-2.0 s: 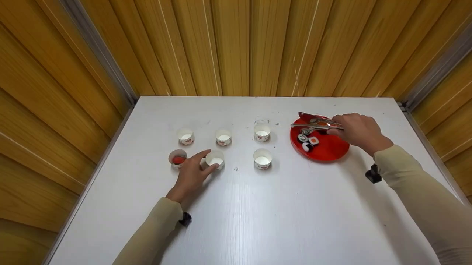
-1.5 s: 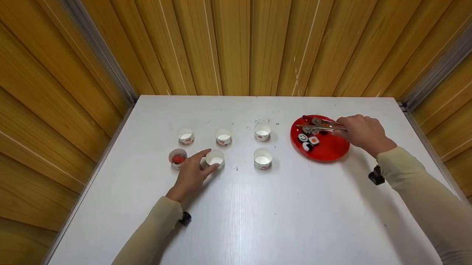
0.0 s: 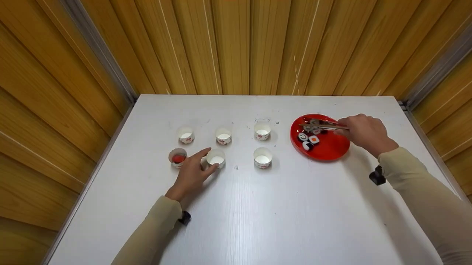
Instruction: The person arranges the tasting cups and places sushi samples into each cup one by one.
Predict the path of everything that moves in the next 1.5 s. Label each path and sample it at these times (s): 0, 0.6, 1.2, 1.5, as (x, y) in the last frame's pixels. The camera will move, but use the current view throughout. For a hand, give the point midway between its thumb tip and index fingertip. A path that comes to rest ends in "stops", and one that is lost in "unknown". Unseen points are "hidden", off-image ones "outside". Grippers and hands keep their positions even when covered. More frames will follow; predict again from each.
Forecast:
metal serving tongs: (327, 126) (327, 125) (327, 120) (326, 116)

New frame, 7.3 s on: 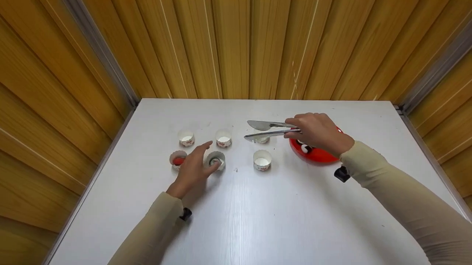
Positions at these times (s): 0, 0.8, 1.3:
metal serving tongs: (276, 130) (300, 128) (308, 126)
left hand: (220, 155) (241, 154) (253, 156)
right hand: (291, 138) (314, 133) (324, 132)

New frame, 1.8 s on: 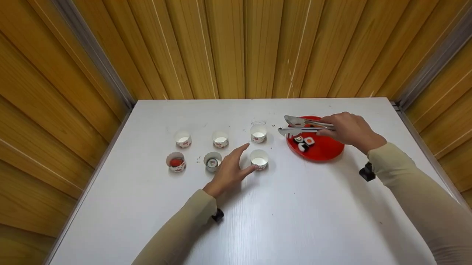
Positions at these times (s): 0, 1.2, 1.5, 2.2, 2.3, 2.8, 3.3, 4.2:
black and white spiral sushi roll: (299, 138) (299, 138) (299, 138) (299, 138) (299, 138) (302, 137) (302, 134) (296, 121)
right hand: (324, 131) (330, 137) (331, 137) (330, 137) (330, 137) (331, 136) (332, 133) (330, 129)

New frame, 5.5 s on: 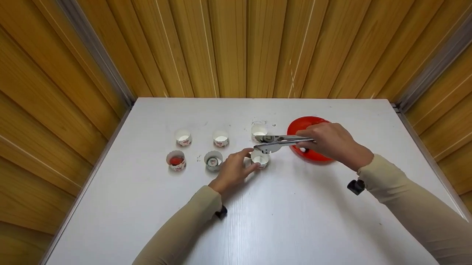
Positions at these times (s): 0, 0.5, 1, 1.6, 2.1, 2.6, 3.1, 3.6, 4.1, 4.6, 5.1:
metal serving tongs: (285, 141) (280, 144) (280, 144) (281, 143) (281, 143) (286, 141) (292, 138) (301, 135) (307, 132) (314, 131) (323, 132)
black and white spiral sushi roll: (266, 139) (261, 143) (259, 159) stops
left hand: (261, 159) (261, 160) (261, 159) (261, 160) (261, 160) (261, 157) (254, 150) (236, 143) (215, 135) (198, 132) (187, 133)
right hand: (303, 149) (297, 152) (297, 152) (297, 151) (298, 150) (301, 149) (307, 148) (317, 142) (323, 139) (330, 137) (338, 138)

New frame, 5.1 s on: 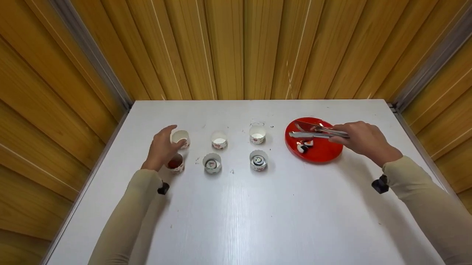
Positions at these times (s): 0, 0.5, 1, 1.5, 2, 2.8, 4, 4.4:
metal serving tongs: (321, 132) (327, 135) (332, 139) (333, 139) (334, 140) (334, 140) (332, 131) (329, 126)
square sushi with orange center: (308, 143) (308, 143) (308, 143) (307, 142) (308, 142) (308, 141) (307, 134) (306, 122)
right hand: (336, 139) (343, 142) (346, 146) (348, 147) (348, 148) (347, 148) (347, 139) (344, 134)

